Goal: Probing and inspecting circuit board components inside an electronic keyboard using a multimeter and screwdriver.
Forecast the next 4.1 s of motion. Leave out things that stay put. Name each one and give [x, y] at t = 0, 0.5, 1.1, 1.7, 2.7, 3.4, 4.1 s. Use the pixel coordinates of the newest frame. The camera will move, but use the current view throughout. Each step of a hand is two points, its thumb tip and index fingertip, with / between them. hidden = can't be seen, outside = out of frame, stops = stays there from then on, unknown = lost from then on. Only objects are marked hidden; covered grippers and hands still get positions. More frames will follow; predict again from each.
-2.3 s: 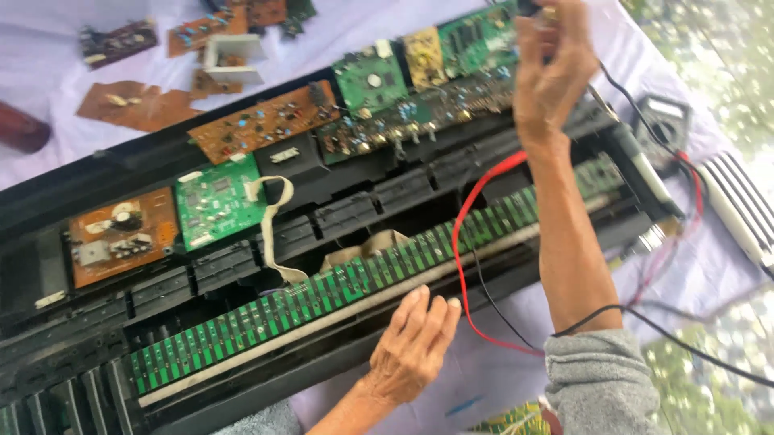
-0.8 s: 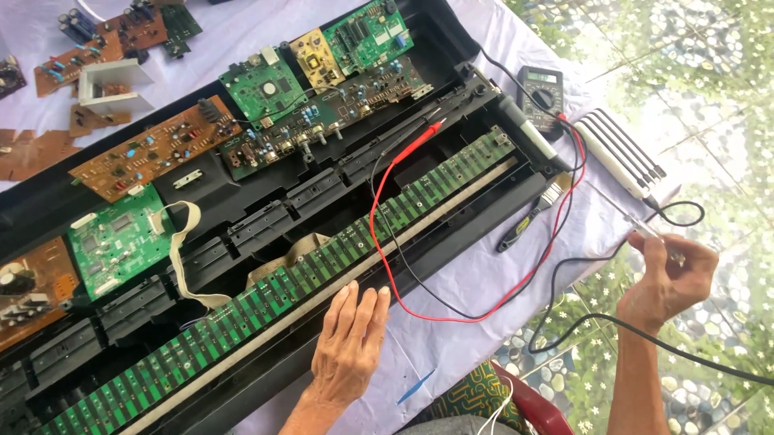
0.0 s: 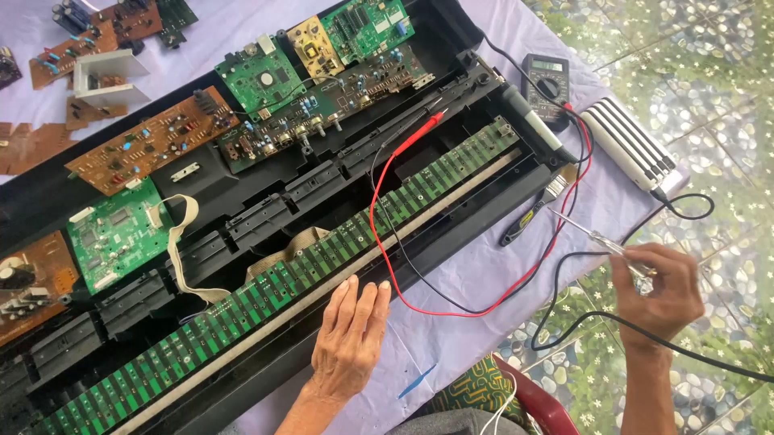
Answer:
clear-handled screwdriver: [600, 239] [575, 243] [537, 251] [519, 235] stops
right hand: [614, 250]/[635, 252] [597, 261]/[586, 246] [546, 257]/[541, 246] [529, 261]/[509, 255] [553, 248]/[532, 245] [553, 247]/[547, 246] [595, 283]/[594, 281]

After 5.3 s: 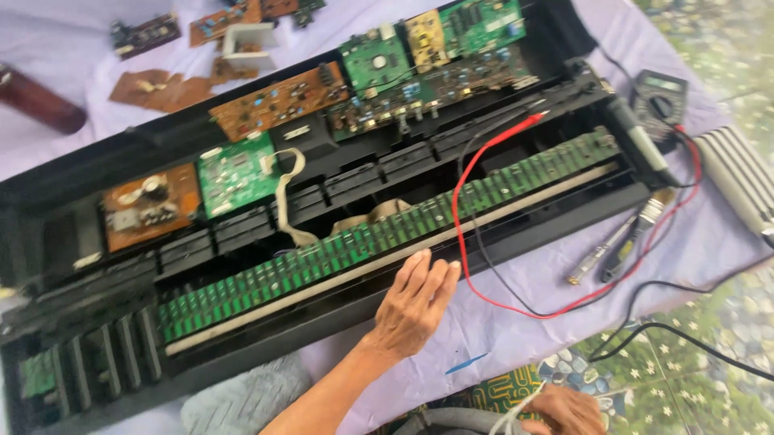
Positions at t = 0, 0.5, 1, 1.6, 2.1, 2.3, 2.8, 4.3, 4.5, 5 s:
red and black multimeter probes with leads: [513, 127] [513, 127] [513, 127] [511, 129] [525, 126] [540, 136] [582, 157] [584, 127] [585, 132] [580, 134]
right hand: [525, 422]/[525, 400] outside [507, 278]/[502, 278] [502, 152]/[474, 135] [507, 128]/[498, 132] [542, 129]/[531, 130] [588, 198]/[571, 199] [589, 173]/[590, 155] [593, 181]/[598, 163] [576, 269]/[612, 251]

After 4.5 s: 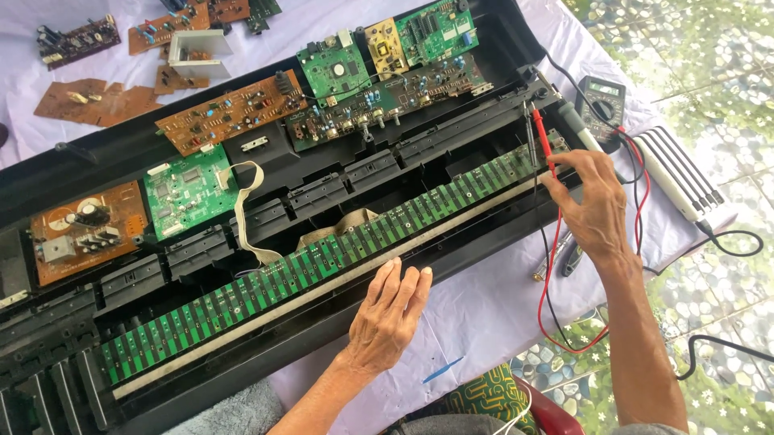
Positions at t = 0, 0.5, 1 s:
right hand: [548, 179]/[550, 162] [538, 263]/[569, 244] [562, 399]/[554, 405]

